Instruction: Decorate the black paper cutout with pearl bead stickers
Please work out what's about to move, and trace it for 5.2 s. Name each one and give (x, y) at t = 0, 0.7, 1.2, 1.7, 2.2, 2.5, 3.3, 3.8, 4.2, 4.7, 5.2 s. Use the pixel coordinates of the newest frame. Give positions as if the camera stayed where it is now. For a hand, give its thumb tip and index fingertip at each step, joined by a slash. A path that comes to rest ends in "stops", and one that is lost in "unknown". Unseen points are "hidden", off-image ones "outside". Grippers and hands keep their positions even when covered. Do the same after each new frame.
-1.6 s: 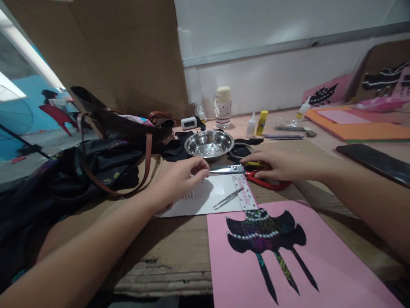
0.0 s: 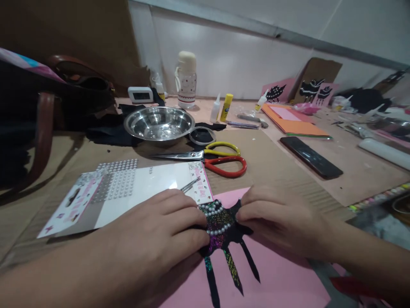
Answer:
left hand: (206, 243)/(216, 247) (204, 247)/(215, 246) (202, 246)/(210, 250) (203, 243)/(212, 245) (205, 243)/(214, 245) (203, 242)/(217, 243) (142, 155)/(152, 157) (151, 174)/(154, 169) (154, 170)/(155, 170) (144, 169)/(154, 167) (150, 169)/(156, 170)
right hand: (244, 220)/(239, 225) (245, 226)/(235, 232) (243, 221)/(234, 231) (245, 223)/(234, 230) (254, 221)/(240, 224) (253, 231)/(235, 232) (187, 174)/(186, 183) (180, 183)/(176, 192) stops

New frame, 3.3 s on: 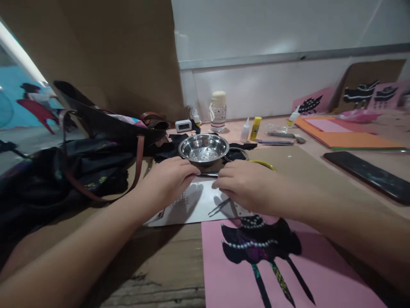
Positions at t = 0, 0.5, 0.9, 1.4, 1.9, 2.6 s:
left hand: (194, 174)/(199, 175) (197, 188)/(198, 185) (199, 185)/(199, 185) (193, 185)/(198, 183) (197, 184)/(200, 185) (195, 179)/(197, 182)
right hand: (228, 190)/(228, 197) (221, 197)/(218, 205) stops

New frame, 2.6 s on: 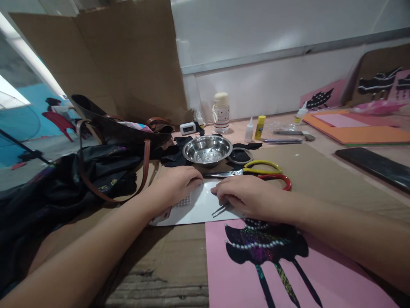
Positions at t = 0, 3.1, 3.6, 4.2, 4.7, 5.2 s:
left hand: (199, 180)/(201, 183) (199, 181)/(200, 182) (197, 175)/(198, 178) (221, 184)/(224, 186) (226, 189)/(226, 190) (250, 254)/(263, 259)

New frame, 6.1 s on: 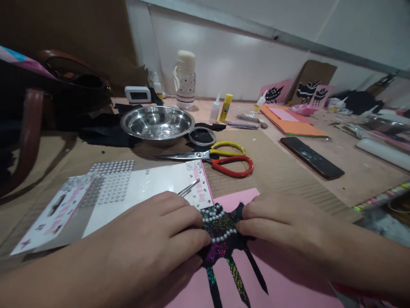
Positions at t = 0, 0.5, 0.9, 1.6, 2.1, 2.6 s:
left hand: (203, 251)/(207, 256) (202, 249)/(206, 257) (202, 249)/(210, 251) (145, 158)/(132, 169) (96, 134)/(74, 158) (71, 134)/(59, 158)
right hand: (257, 227)/(238, 236) (257, 233)/(240, 232) (259, 236)/(239, 233) (254, 236)/(230, 232) (292, 208)/(279, 209) (286, 207)/(306, 230)

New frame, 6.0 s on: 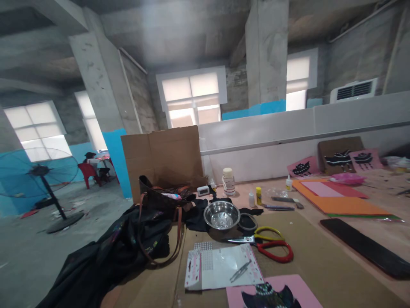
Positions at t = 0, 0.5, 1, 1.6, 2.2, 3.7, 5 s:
metal tweezers: (240, 271) (240, 271) (240, 271) (240, 271) (240, 271) (232, 260) (227, 258)

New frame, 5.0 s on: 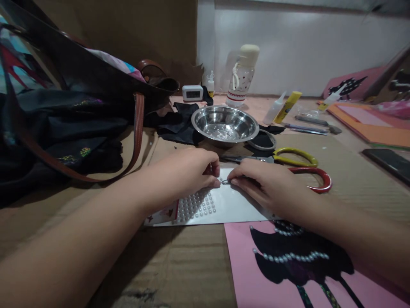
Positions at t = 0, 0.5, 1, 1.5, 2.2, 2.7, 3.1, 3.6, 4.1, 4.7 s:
metal tweezers: (227, 181) (227, 183) (226, 177) (234, 183) (232, 174) (279, 154) (284, 153) (282, 153) (283, 160) (278, 163)
pearl bead sticker sheet: (208, 204) (208, 204) (208, 204) (208, 204) (211, 200) (270, 200) (301, 196) (308, 197) (309, 205) (307, 215)
left hand: (214, 183)/(213, 177) (215, 183)/(214, 178) (217, 181)/(214, 179) (218, 202)/(215, 171) (212, 167)/(214, 168) (265, 150)/(256, 152) (276, 149)/(252, 146) (282, 147)/(257, 149) (280, 149)/(259, 149) (282, 154)/(259, 151)
right hand: (234, 180)/(231, 182) (234, 182)/(231, 183) (235, 177)/(231, 177) (244, 179)/(238, 184) (250, 175)/(238, 174) (320, 157)/(297, 151) (318, 156)/(302, 153) (315, 157)/(301, 157) (322, 163)/(311, 164) (313, 170)/(299, 165)

